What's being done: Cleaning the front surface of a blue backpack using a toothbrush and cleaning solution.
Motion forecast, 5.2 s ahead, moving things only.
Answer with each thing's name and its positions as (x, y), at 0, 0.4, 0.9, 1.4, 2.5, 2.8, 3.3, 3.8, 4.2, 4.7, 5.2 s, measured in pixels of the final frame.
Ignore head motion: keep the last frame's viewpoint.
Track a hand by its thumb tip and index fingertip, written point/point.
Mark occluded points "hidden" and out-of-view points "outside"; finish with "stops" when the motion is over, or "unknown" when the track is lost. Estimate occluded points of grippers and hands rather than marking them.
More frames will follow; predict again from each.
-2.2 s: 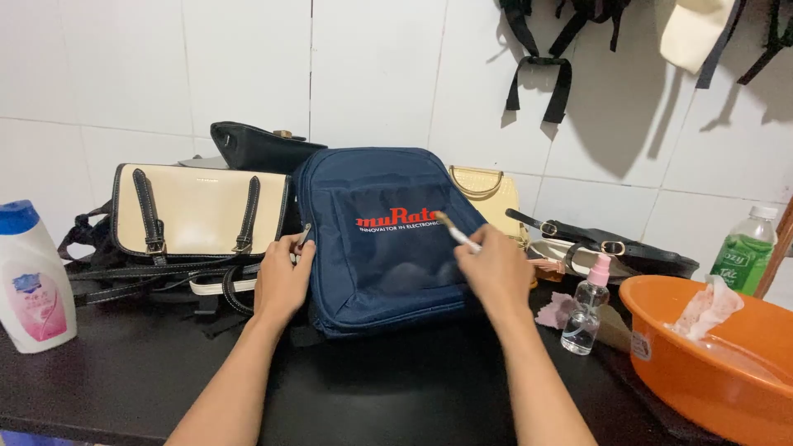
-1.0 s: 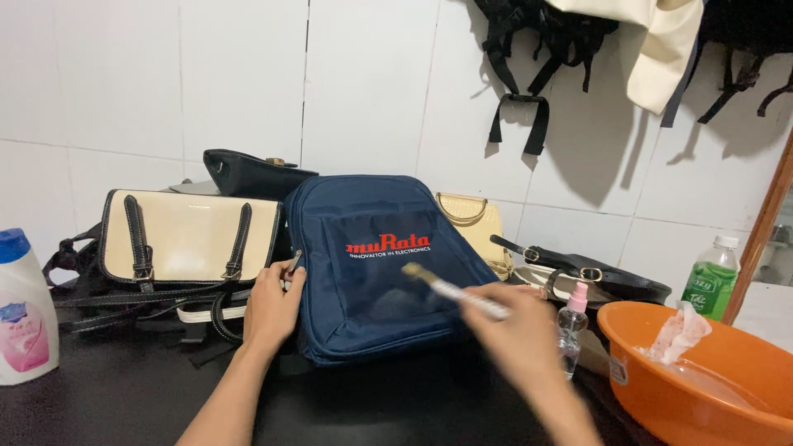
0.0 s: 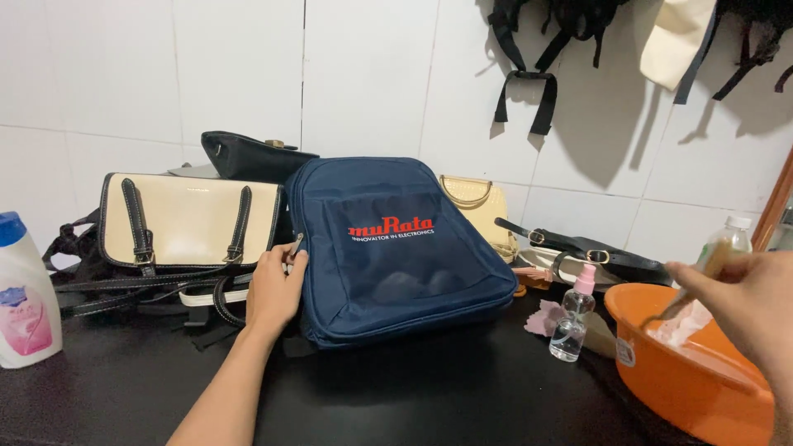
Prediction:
white toothbrush with tan head: (685, 297) (659, 291) (555, 226) (422, 248) (391, 250) (391, 253) (382, 249) (380, 256) (375, 249) (378, 265) (382, 263)
left hand: (302, 252)/(298, 251) (301, 253)/(298, 252) (300, 254)/(297, 252) (285, 238)/(295, 249) (274, 236)/(298, 245) (275, 237)/(297, 246) (275, 238)/(297, 247) (274, 237)/(297, 247) (263, 239)/(293, 250) (273, 237)/(294, 248) (277, 237)/(295, 247)
right hand: (671, 264)/(701, 307) (645, 261)/(650, 268) (576, 203)/(562, 206) (440, 227)/(433, 237) (410, 222)/(403, 237) (410, 224)/(401, 237) (397, 224)/(391, 239) (394, 230)/(390, 245) (390, 225)/(386, 240) (392, 230)/(387, 248) (399, 225)/(391, 245)

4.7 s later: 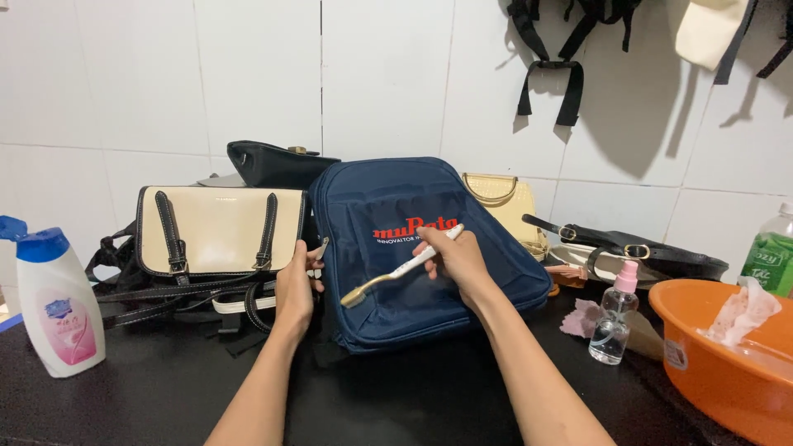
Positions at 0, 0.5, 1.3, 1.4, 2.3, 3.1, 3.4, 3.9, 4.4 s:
white toothbrush with tan head: (405, 268) (409, 265) (418, 262) (418, 262) (415, 265) (421, 262) (422, 264) (421, 254) (419, 265)
right hand: (418, 231)/(414, 249) (425, 226)/(418, 246) (437, 225)/(426, 245) (436, 224)/(425, 246) (433, 228)/(424, 247) (440, 224)/(430, 244) (439, 225)/(429, 244) (443, 222)/(430, 241) (435, 228)/(427, 246)

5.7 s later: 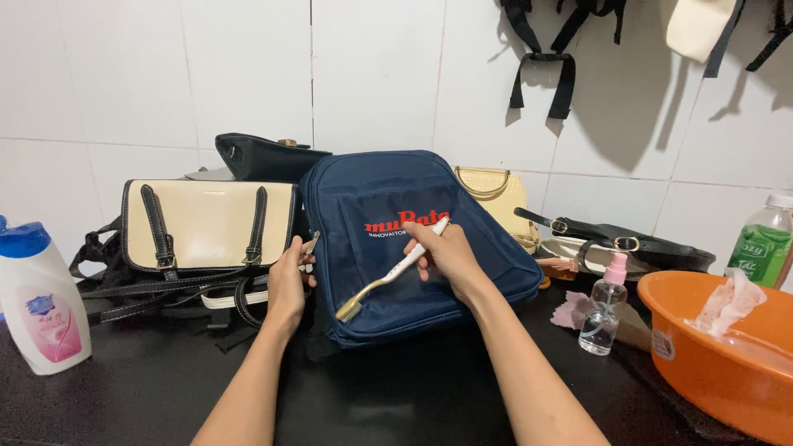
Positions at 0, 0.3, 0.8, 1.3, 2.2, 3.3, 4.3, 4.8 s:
white toothbrush with tan head: (396, 270) (401, 267) (403, 265) (419, 263) (406, 272) (434, 254) (408, 264) (418, 265)
right hand: (405, 227)/(404, 249) (410, 226)/(410, 248) (416, 225)/(413, 245) (434, 221)/(429, 241) (414, 229)/(412, 250) (457, 220)/(445, 236) (422, 217)/(416, 241) (431, 216)/(425, 243)

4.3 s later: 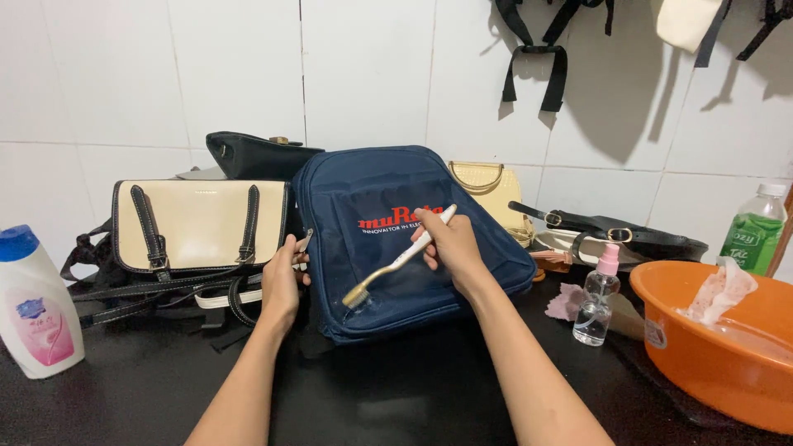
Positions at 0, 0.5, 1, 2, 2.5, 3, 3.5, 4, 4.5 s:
white toothbrush with tan head: (401, 259) (412, 260) (431, 258) (422, 253) (439, 249) (428, 251) (422, 244) (440, 227) (429, 237)
right hand: (415, 212)/(410, 236) (424, 211)/(418, 238) (446, 208)/(438, 234) (441, 209)/(432, 232) (464, 211)/(449, 230) (446, 212)/(437, 233) (442, 212)/(432, 229) (464, 203)/(450, 218) (455, 206)/(440, 223)

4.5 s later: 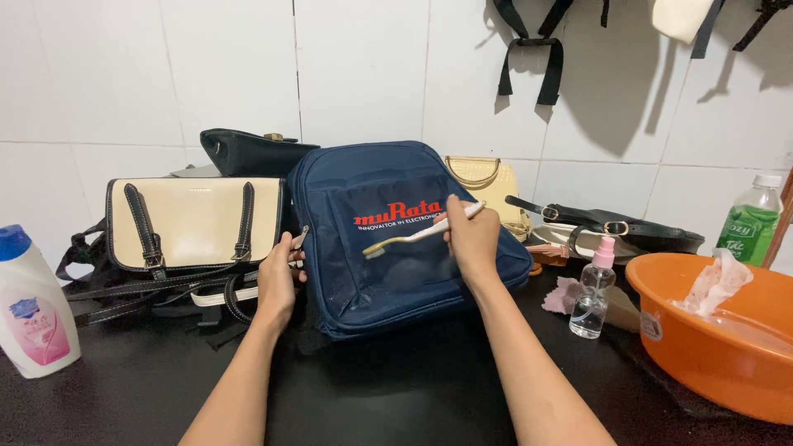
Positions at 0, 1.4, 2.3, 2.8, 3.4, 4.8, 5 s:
white toothbrush with tan head: (425, 233) (430, 238) (426, 249) (423, 253) (428, 253) (437, 245) (439, 234)

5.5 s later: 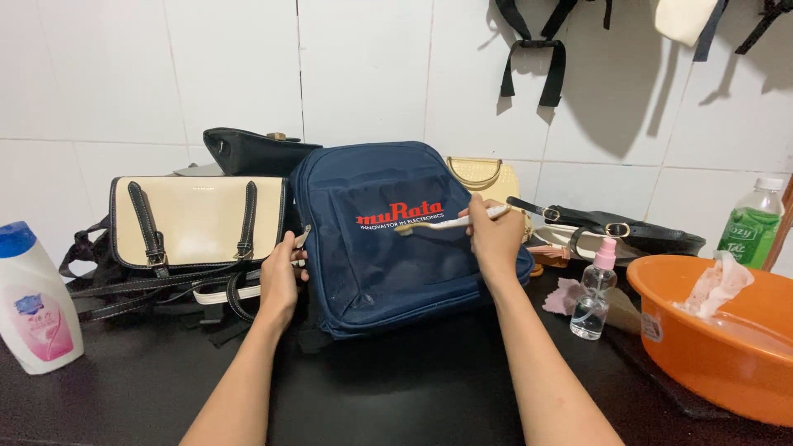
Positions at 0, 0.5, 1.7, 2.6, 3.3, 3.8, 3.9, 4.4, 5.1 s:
white toothbrush with tan head: (452, 222) (435, 273) (465, 341) (525, 320) (421, 352) (430, 351) (446, 349) (496, 340) (445, 347)
right hand: (474, 200)/(460, 214) (443, 251)/(445, 276) (489, 328)/(460, 335) (537, 313)/(513, 327) (437, 358)/(413, 360) (447, 346)/(422, 368) (463, 340)/(439, 366) (519, 325)/(486, 348) (436, 369)/(427, 357)

